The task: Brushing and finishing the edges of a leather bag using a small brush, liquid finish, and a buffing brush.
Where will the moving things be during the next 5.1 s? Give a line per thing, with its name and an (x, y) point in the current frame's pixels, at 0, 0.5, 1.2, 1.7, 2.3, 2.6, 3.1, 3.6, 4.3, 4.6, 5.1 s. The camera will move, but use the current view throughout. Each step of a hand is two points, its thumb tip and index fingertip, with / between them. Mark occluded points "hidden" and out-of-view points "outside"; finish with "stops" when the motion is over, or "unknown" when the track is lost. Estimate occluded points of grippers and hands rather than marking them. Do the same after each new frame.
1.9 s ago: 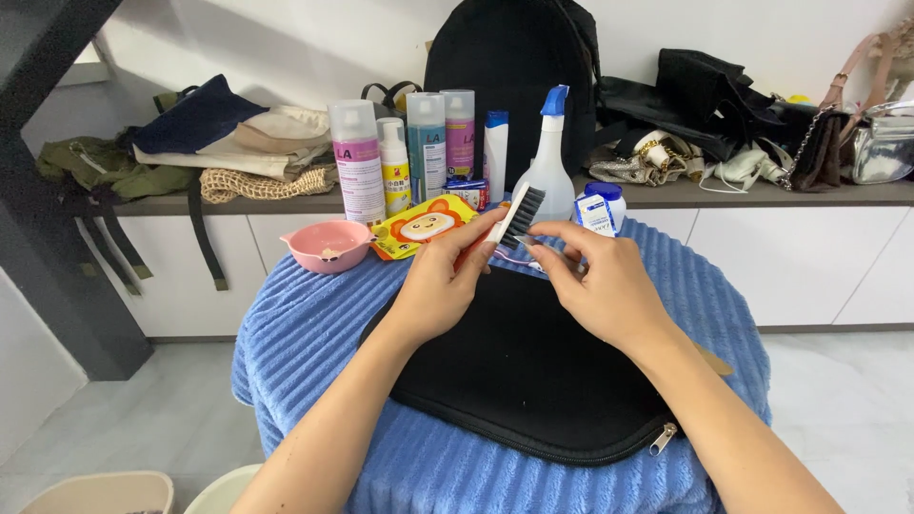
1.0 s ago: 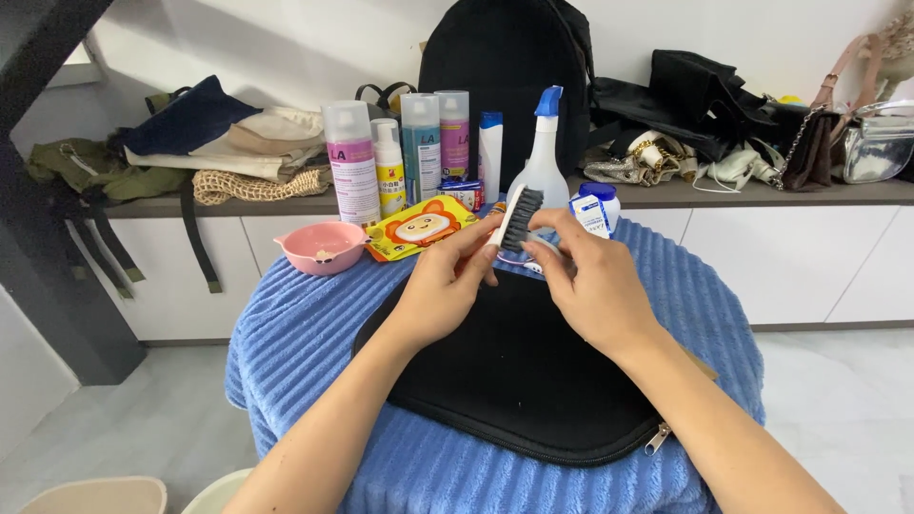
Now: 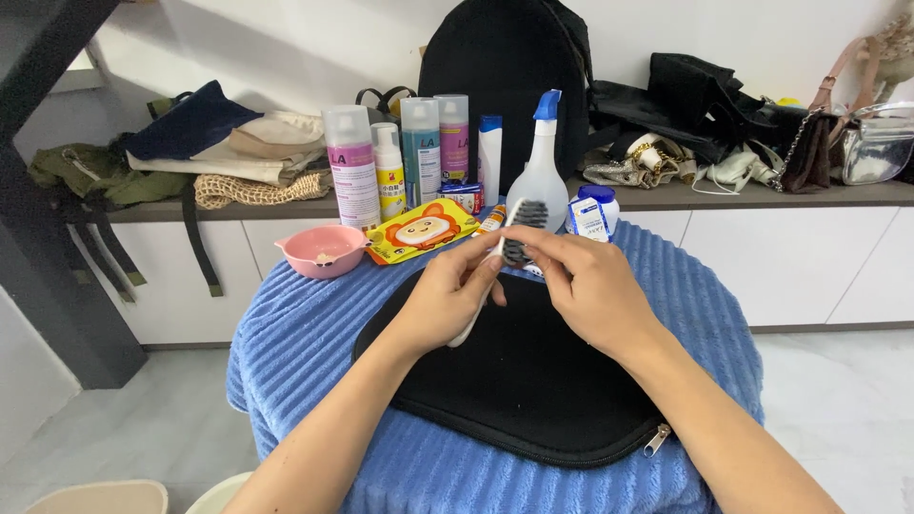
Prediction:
left hand: (500, 261)/(512, 226) (492, 257)/(502, 223) (488, 251)/(501, 219) (493, 256)/(503, 224) (494, 257)/(506, 227) (495, 255)/(507, 224) (499, 253)/(511, 222) (498, 254)/(513, 224) (501, 252)/(513, 224) (495, 255)/(506, 224) (486, 251)/(495, 216)
right hand: (529, 248)/(504, 231) (539, 244)/(512, 223) (534, 247)/(511, 221) (529, 248)/(509, 229) (535, 245)/(515, 230) (537, 241)/(514, 226) (535, 238)/(514, 224) (539, 241)/(515, 224) (537, 240)/(515, 226) (552, 225)/(532, 211) (536, 239)/(517, 215)

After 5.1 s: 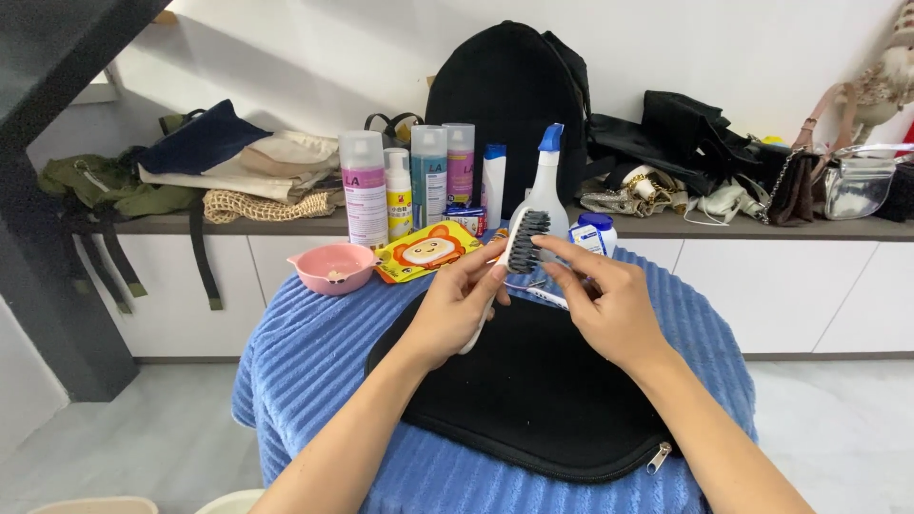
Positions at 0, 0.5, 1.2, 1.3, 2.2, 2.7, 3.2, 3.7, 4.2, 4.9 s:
right hand: (550, 262)/(533, 239) (560, 255)/(542, 239) (544, 269)/(530, 251) (544, 272)/(532, 253) (568, 247)/(555, 231) (548, 264)/(533, 244) (541, 267)/(526, 249) (539, 276)/(522, 255) (537, 278)/(520, 256) (556, 260)/(537, 243)

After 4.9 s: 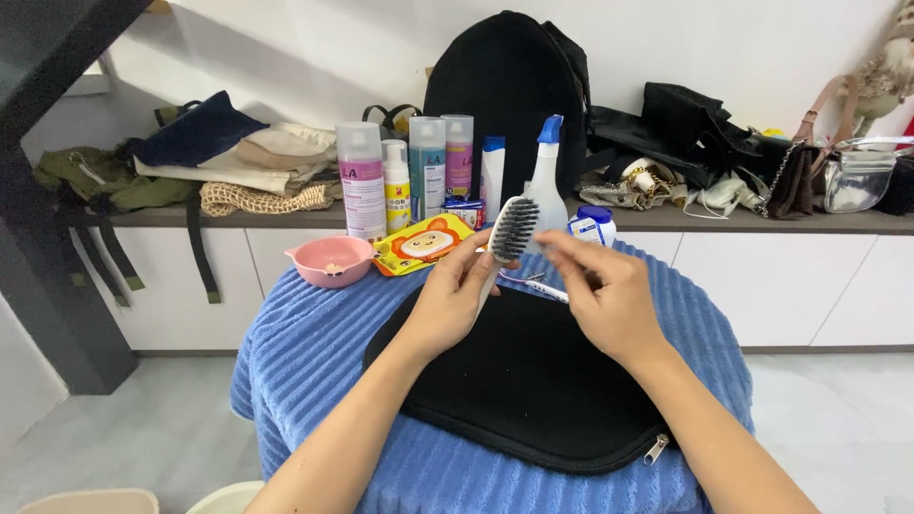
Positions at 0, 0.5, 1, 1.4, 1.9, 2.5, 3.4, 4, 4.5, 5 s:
white and orange brush with dark bristles: (498, 257) (502, 262) (510, 262) (507, 266) (510, 269) (499, 264) (495, 267) (502, 276) (446, 294) (452, 304)
left hand: (495, 254)/(512, 224) (501, 261)/(522, 229) (502, 260)/(524, 234) (505, 261)/(527, 235) (506, 266)/(530, 239) (495, 256)/(517, 229) (489, 251)/(508, 228) (498, 259)/(518, 240) (442, 282)/(438, 281) (496, 268)/(494, 253)
right hand: (551, 252)/(532, 235) (540, 263)/(528, 240) (541, 260)/(528, 241) (561, 243)/(546, 224) (566, 243)/(549, 226) (543, 262)/(529, 244) (550, 254)/(536, 235) (563, 244)/(547, 228) (522, 307)/(502, 284) (517, 325)/(504, 260)

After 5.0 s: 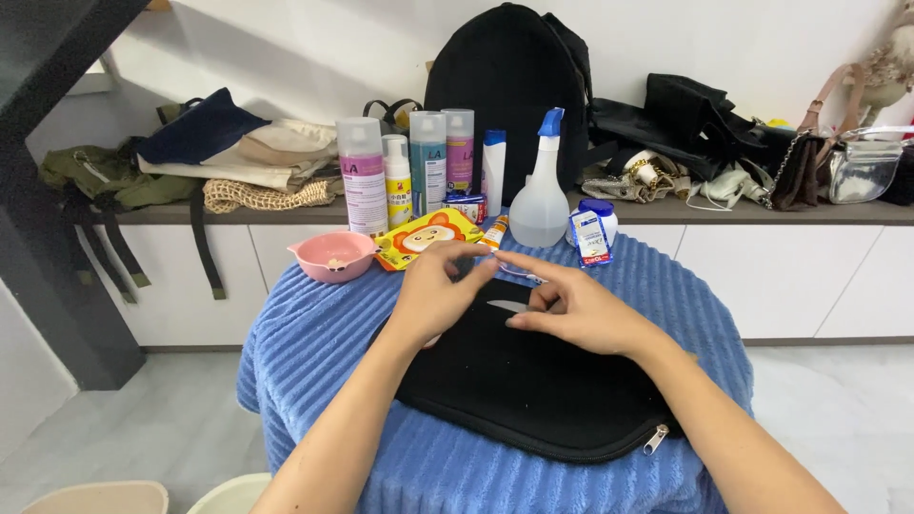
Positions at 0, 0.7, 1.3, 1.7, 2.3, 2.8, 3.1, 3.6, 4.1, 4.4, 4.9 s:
white and orange brush with dark bristles: (440, 314) (440, 314) (440, 314) (440, 314) (440, 314) (449, 292) (421, 276) (423, 310) (584, 402) (515, 341) (636, 413)
small metal tweezers: (520, 307) (535, 321) (536, 322) (532, 318) (553, 287) (548, 266) hidden hidden hidden hidden hidden
left hand: (495, 265)/(493, 249) (505, 268)/(503, 255) (423, 238)/(428, 265) (540, 498)/(533, 513) outside (461, 321)/(421, 293) (416, 301)/(407, 274) (408, 322)/(407, 324) (554, 435)/(582, 441) (495, 365)/(498, 358) (628, 427)/(614, 412)
right hand: (516, 322)/(503, 256) (542, 327)/(498, 265) (529, 318)/(497, 274) (513, 309)/(500, 290) (536, 294)/(527, 279) (563, 265)/(551, 248) (535, 289)/(520, 275) (537, 299)/(521, 289) (537, 292)/(521, 288) (539, 295)/(523, 290) (546, 289)/(525, 283)

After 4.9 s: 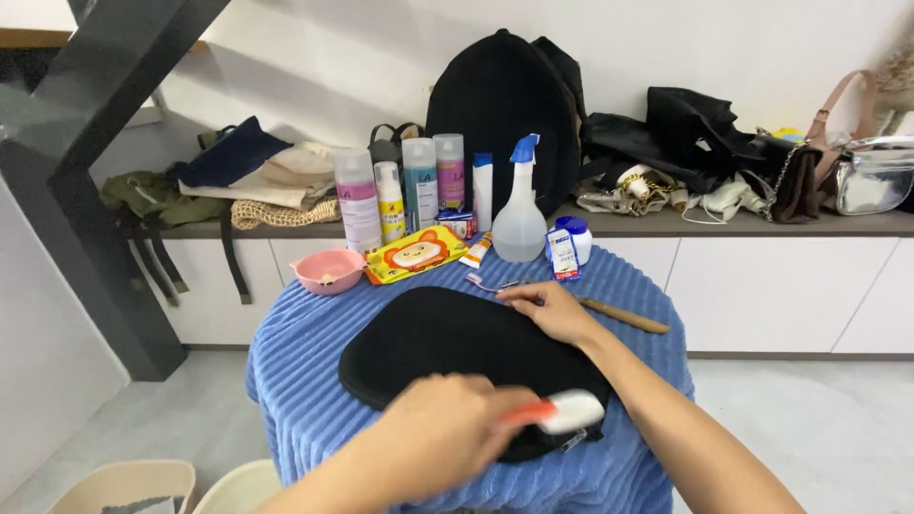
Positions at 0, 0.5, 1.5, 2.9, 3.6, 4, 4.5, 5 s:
white and orange brush with dark bristles: (544, 414) (410, 329) (503, 371) (673, 372) (701, 389) (697, 387) (691, 401) (713, 407)
black zippered pouch: (476, 366) (487, 374) (475, 381) (461, 378) stops
left hand: (531, 424)/(532, 412) (393, 351)/(398, 349) (495, 390)/(499, 374) (653, 400)/(669, 396) (606, 464)/(617, 409) (657, 429)/(651, 385) (655, 433)/(638, 390) (652, 432)/(637, 393)
right hand: (513, 302)/(495, 297) (526, 306)/(506, 296) (553, 316)/(525, 307) (650, 307)/(640, 280) (736, 413)/(696, 360) (723, 409)/(680, 356) (722, 423)/(679, 367) (737, 430)/(702, 377)

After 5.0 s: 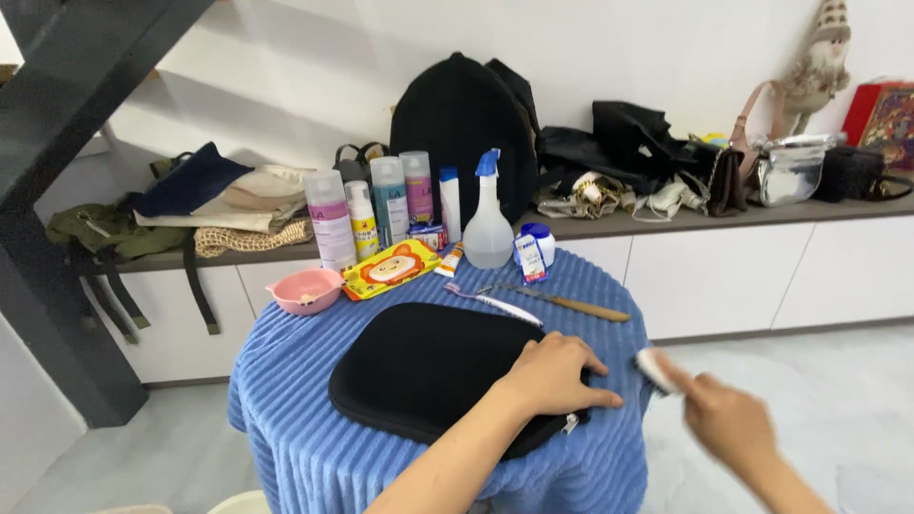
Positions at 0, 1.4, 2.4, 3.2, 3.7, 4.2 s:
white and orange brush with dark bristles: (671, 381) (560, 382) (489, 311) (567, 267) (563, 289) (563, 289)
left hand: (621, 405)/(605, 374) (438, 432)/(444, 340) (399, 411)/(370, 301) (392, 395)/(367, 315) (395, 382)/(378, 319) (421, 265)/(418, 247)
right hand: (693, 400)/(660, 356) (597, 386)/(562, 382) (531, 319)/(469, 289) (572, 275)/(574, 282) (572, 282)/(544, 262) (516, 269)/(538, 265)

